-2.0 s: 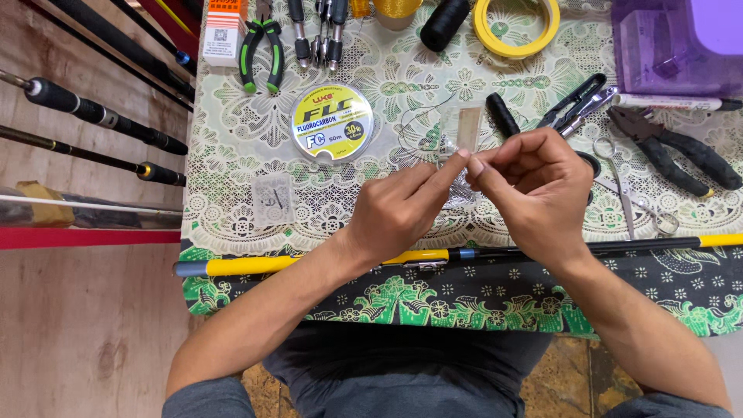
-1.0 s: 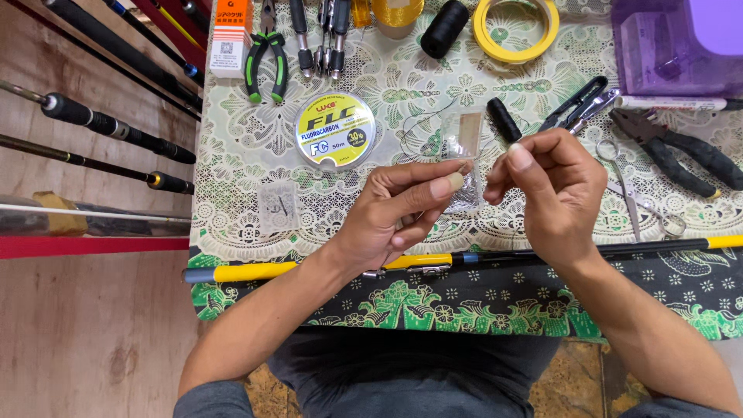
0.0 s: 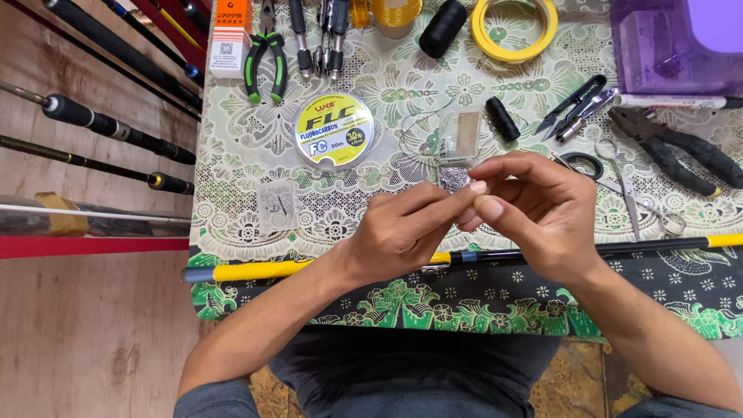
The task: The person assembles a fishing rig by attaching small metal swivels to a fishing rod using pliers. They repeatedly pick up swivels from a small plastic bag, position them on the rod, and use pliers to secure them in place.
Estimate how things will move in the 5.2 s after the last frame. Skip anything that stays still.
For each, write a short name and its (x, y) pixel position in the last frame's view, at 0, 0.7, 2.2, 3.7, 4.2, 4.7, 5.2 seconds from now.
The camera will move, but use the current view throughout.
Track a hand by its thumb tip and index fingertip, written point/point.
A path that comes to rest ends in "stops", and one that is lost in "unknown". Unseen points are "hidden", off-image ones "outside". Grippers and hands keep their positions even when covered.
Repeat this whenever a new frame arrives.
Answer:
black-handled rusty pliers: (666, 142) (666, 142) (666, 142) (540, 291) (525, 295) (531, 298) (530, 301)
short thin fishing leader line: (479, 193) (479, 188) (446, 248) (453, 277) (453, 278) (458, 281) (456, 283)
left hand: (451, 203)/(476, 188) (440, 202)/(468, 187) (445, 271)/(437, 241) (442, 287)/(439, 278) (441, 286)/(439, 280) (441, 287)/(444, 283) (443, 290)/(444, 286)
right hand: (478, 202)/(476, 178) (483, 192)/(479, 190) (642, 134)/(645, 127) (520, 312)/(582, 318) (502, 316)/(553, 316) (507, 320)/(559, 318) (507, 324)/(564, 327)

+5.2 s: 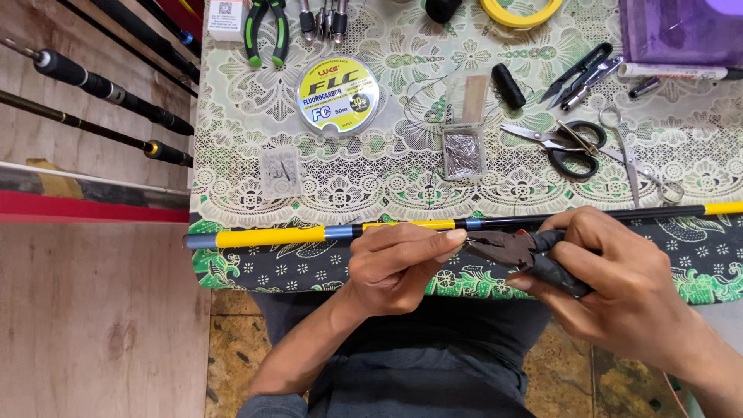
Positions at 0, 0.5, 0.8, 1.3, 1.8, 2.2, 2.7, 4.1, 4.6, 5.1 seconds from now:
black-handled rusty pliers: (539, 254) (557, 259) (572, 251) (541, 257) (547, 250) (543, 251) (542, 262) (584, 245) (554, 223) (506, 235)
small clear plastic bag of swivels: (280, 172) (280, 172) (280, 172) (280, 172) (280, 172) (280, 172) (280, 172) (280, 172) (285, 167) (365, 210)
short thin fishing leader line: (466, 238) (475, 242) (479, 231) (478, 229) (470, 229) (473, 230) (483, 230) (467, 202) (420, 196) (420, 196)
left hand: (452, 246)/(454, 239) (443, 240)/(467, 238) (461, 225)/(472, 227) (460, 232)/(470, 231) (451, 224)/(460, 229) (452, 229)/(464, 230) (463, 233)/(477, 232) (462, 210)/(455, 192) (324, 171)/(274, 149) (381, 197)/(389, 182)
right hand: (513, 280)/(570, 282) (562, 260)/(600, 282) (565, 263)/(607, 275) (509, 272)/(542, 269) (521, 259)/(573, 272) (514, 273)/(548, 276) (514, 284)/(548, 289) (603, 257)/(564, 248) (562, 226)/(548, 222) (498, 240)/(495, 229)

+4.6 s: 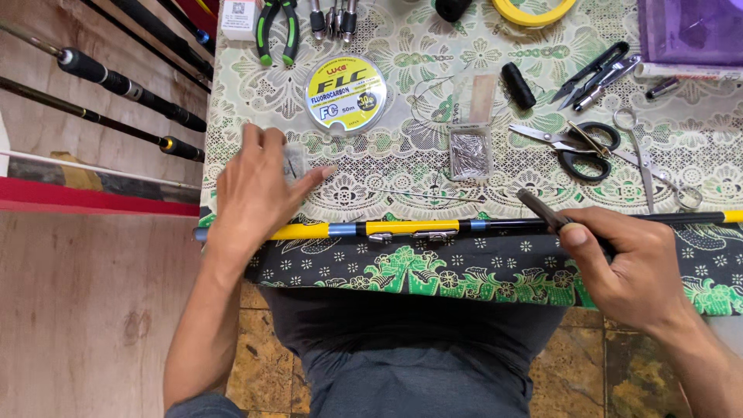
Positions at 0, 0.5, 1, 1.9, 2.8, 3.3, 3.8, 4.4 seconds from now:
black-handled rusty pliers: (562, 225) (511, 236) (495, 265) (526, 226) (509, 232) (507, 237) (496, 239) (504, 235)
small clear plastic bag of swivels: (291, 164) (363, 207) (389, 254) (327, 155) (296, 172) stops
left hand: (330, 169)/(282, 146) (382, 194)/(390, 179) (424, 228)/(434, 224) (351, 141)/(322, 126) (455, 224)/(436, 183) (453, 207)/(445, 190) (419, 212)/(425, 206) (419, 218)/(419, 216)
right hand: (569, 229)/(556, 225) (502, 241)/(500, 230) (487, 279)/(484, 251) (517, 229)/(530, 204) (482, 242)/(522, 254) (483, 258)/(540, 276) (465, 257)/(516, 273) (482, 228)/(527, 269)

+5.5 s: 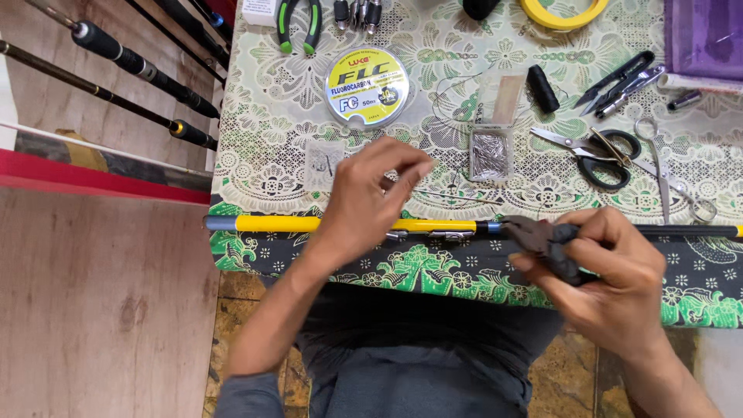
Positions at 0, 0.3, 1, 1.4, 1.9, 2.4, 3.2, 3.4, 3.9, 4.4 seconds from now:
black-handled rusty pliers: (554, 246) (583, 242) (592, 242) (619, 236) (689, 186) (712, 141) (689, 130) stops
short thin fishing leader line: (447, 195) (447, 195) (447, 195) (447, 195) (447, 195) (447, 195) (447, 195) (447, 195) (447, 195) (463, 188)
left hand: (427, 170)/(430, 163) (411, 129)/(410, 136) (402, 125)/(408, 133) (423, 109)/(422, 122) unknown
right hand: (518, 258)/(560, 272) (546, 250)/(587, 271) (556, 247)/(602, 272) (582, 237)/(616, 260) (652, 193)/(670, 207) (680, 152)/(714, 184) (674, 146)/(695, 144) (676, 139)/(693, 132) (511, 160)/(510, 140) (490, 169)/(481, 140)

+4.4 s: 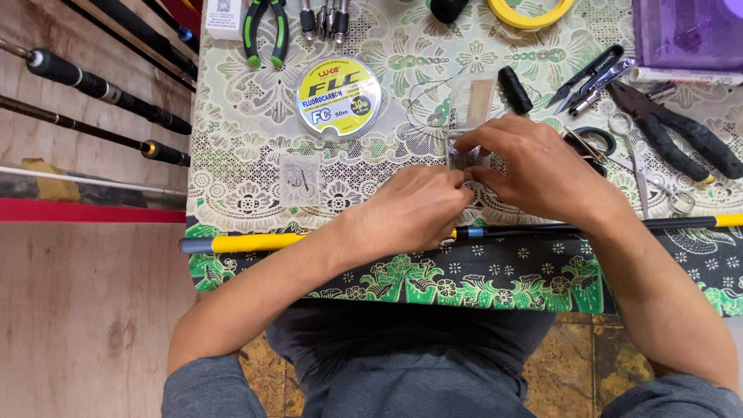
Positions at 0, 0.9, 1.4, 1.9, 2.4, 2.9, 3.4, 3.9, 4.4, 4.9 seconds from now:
short thin fishing leader line: (433, 203) (462, 188) (415, 106) (425, 82) (454, 117) (465, 125) (469, 127) (478, 123) (476, 120) (478, 144)
left hand: (449, 208)/(451, 202) (460, 202)/(481, 191) (424, 108)/(434, 95) (422, 106)/(430, 95) (449, 141)/(453, 118) (458, 149)/(461, 123) (457, 151)/(466, 125) (455, 149)/(473, 131) (448, 146)/(466, 125) (460, 168)/(479, 151)
right hand: (469, 175)/(458, 147) (471, 178)/(462, 163) (474, 162)/(467, 150) (476, 140)/(475, 133) (491, 126)/(501, 121) (479, 131)/(487, 131) (476, 133)/(484, 133) (516, 125)/(509, 129) (495, 133)/(491, 127) (478, 155)/(476, 143)

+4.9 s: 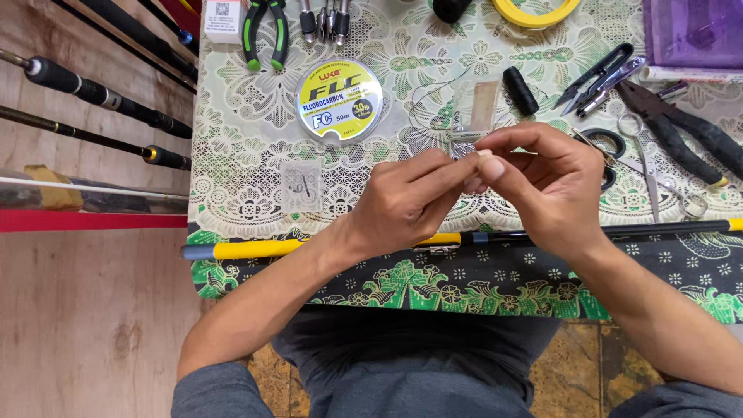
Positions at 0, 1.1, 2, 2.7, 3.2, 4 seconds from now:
black-handled rusty pliers: (671, 124) (671, 124) (671, 124) (676, 120) (648, 198) (524, 305)
short thin fishing leader line: (482, 157) (490, 158) (423, 79) (444, 125) (442, 259) (450, 285)
left hand: (463, 174)/(482, 158) (460, 175)/(482, 159) (415, 110)/(411, 80) (433, 159)/(432, 134) (431, 266)/(426, 252) (432, 289)/(437, 283)
right hand: (482, 161)/(480, 148) (495, 163)/(490, 162) (613, 83)/(627, 74) (655, 131)/(685, 106) (605, 214)/(670, 179) (504, 317)/(562, 322)

